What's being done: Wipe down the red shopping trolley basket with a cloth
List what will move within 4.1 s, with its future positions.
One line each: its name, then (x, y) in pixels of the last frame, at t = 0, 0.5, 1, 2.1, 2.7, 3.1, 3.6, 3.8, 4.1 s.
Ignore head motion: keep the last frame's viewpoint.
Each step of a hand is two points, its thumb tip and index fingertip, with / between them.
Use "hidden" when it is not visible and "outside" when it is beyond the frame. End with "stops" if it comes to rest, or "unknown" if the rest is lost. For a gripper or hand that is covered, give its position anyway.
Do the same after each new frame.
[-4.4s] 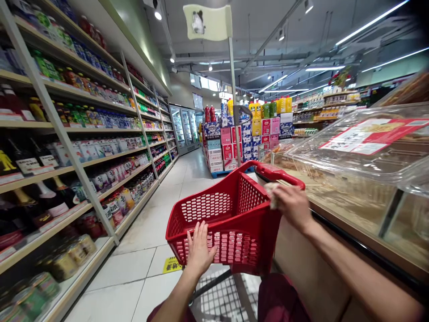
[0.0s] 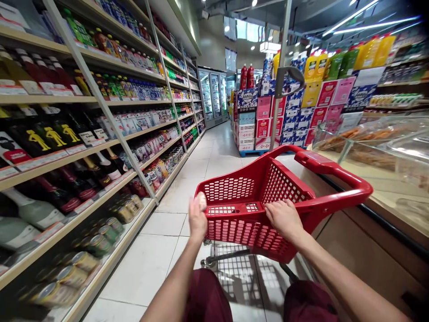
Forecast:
white cloth: (202, 200) (205, 211) (216, 210) (222, 207) (201, 204) (209, 204) (244, 206) (234, 214) (247, 212)
left hand: (206, 214)/(206, 199) (203, 224)/(207, 211) (208, 225)/(213, 211) (214, 223)/(220, 209) (208, 218)/(211, 203) (214, 218)/(218, 204) (242, 226)/(238, 204) (233, 233)/(233, 209) (232, 233)/(232, 209)
right hand: (264, 207)/(261, 206) (261, 208)/(264, 214) (263, 210)/(267, 217) (264, 210)/(266, 216) (263, 212)/(262, 211) (263, 212)/(262, 211) (247, 219)/(243, 206) (235, 218)/(235, 208) (251, 217)/(243, 210)

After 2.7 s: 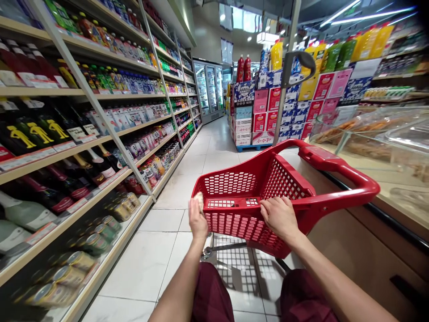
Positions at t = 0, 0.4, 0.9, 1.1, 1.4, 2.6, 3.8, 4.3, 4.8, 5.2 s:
white cloth: (199, 199) (208, 199) (243, 200) (233, 208) (246, 206) (292, 190) (298, 180) (345, 179) (312, 189) (291, 194)
left hand: (207, 213)/(210, 197) (212, 213)/(217, 198) (241, 220)/(237, 198) (232, 226)/(231, 203) (231, 227)/(230, 203) (240, 225)/(240, 202) (242, 226)/(242, 201) (242, 226)/(242, 202) (244, 228)/(242, 203) (246, 229)/(243, 203)
right hand: (263, 205)/(261, 205) (262, 205)/(261, 205) (246, 212)/(242, 200) (234, 212)/(233, 202) (250, 211)/(242, 204) (312, 197)/(299, 189) (310, 189)/(296, 181) (342, 187)/(328, 175) (322, 198)/(310, 183) (300, 200)/(290, 187)

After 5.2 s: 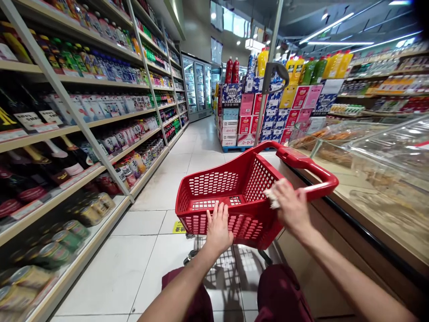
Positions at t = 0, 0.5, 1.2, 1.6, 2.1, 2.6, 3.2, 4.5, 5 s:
red shopping trolley: (236, 199) (237, 200) (236, 198) (235, 198) (232, 193) (227, 187) (226, 189) (237, 189) (235, 190)
white cloth: (271, 196) (242, 208) (223, 207) (223, 205) (272, 182) (258, 181) (262, 174) (223, 227) (230, 221)
left hand: (230, 232)/(227, 205) (225, 230)/(226, 206) (184, 233)/(179, 211) (180, 236)/(180, 212) (212, 227)/(211, 203) (215, 221)/(213, 198) (218, 227)/(215, 201) (207, 223)/(211, 212) (203, 226)/(208, 207)
right hand: (280, 202)/(271, 189) (261, 210)/(249, 198) (227, 209)/(220, 198) (226, 210)/(217, 199) (269, 193)/(261, 184) (270, 180)/(261, 174) (259, 183)/(251, 176) (235, 233)/(223, 224) (235, 227)/(224, 219)

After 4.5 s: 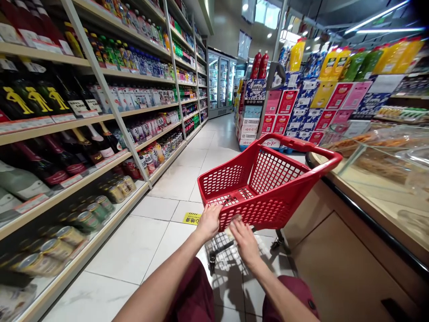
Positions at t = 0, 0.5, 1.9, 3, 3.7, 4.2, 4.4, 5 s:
white cloth: (234, 224) (243, 219) (280, 196) (293, 182) (261, 189) (224, 210) (217, 222) (236, 207)
left hand: (218, 217)/(224, 207) (214, 219)/(221, 202) (243, 218)/(246, 195) (242, 219)/(245, 196) (224, 221)/(225, 197) (209, 227)/(211, 201) (202, 230)/(207, 204) (211, 227)/(215, 202)
right hand: (247, 232)/(234, 221) (247, 226)/(237, 216) (287, 199)/(278, 189) (300, 193)/(292, 180) (266, 208)/(259, 194) (234, 220)/(224, 209) (225, 230)/(214, 220) (242, 217)/(232, 207)

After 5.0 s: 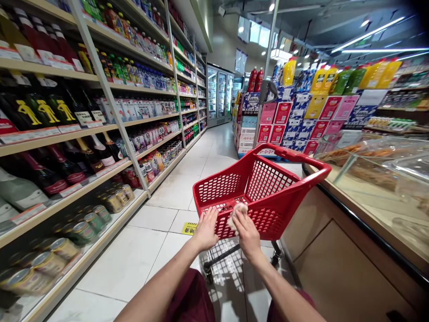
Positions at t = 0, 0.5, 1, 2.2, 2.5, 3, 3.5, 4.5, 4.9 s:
red shopping trolley: (248, 195) (249, 193) (251, 190) (249, 191) (248, 192) (250, 190) (254, 192) (256, 192) (258, 190)
white cloth: (237, 215) (250, 230) (271, 203) (313, 174) (298, 197) (272, 203) (280, 209) (256, 250) (268, 238)
left hand: (212, 235)/(217, 210) (225, 232)/(230, 207) (238, 226)/(243, 203) unknown
right hand: (243, 225)/(233, 214) (259, 229)/(249, 217) (274, 220)/(265, 206) (312, 193)/(308, 180) (302, 207)/(297, 193) (277, 214)/(266, 202) (289, 231)/(279, 212) (264, 251)/(252, 237) (279, 249)/(266, 232)

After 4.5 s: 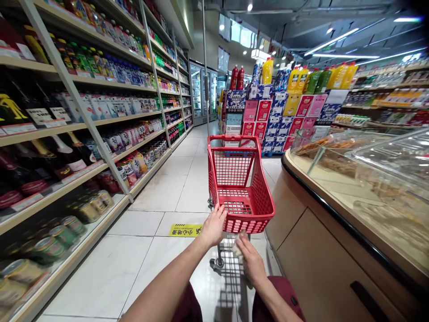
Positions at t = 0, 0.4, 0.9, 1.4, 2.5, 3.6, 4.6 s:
white cloth: (239, 245) (250, 232) (266, 216) (253, 235) (259, 230) (251, 212) (274, 213)
left hand: (220, 230)/(227, 210) (226, 230)/(229, 209) (231, 236)/(233, 211) (231, 234)/(235, 210) (226, 227)/(232, 206) (221, 232)/(231, 212) (220, 235)/(230, 213)
right hand: (247, 245)/(234, 233) (260, 241)/(248, 226) (270, 234)/(262, 220) (264, 238)/(254, 229) (267, 234)/(257, 224) (252, 218)/(248, 210) (266, 220)/(262, 211)

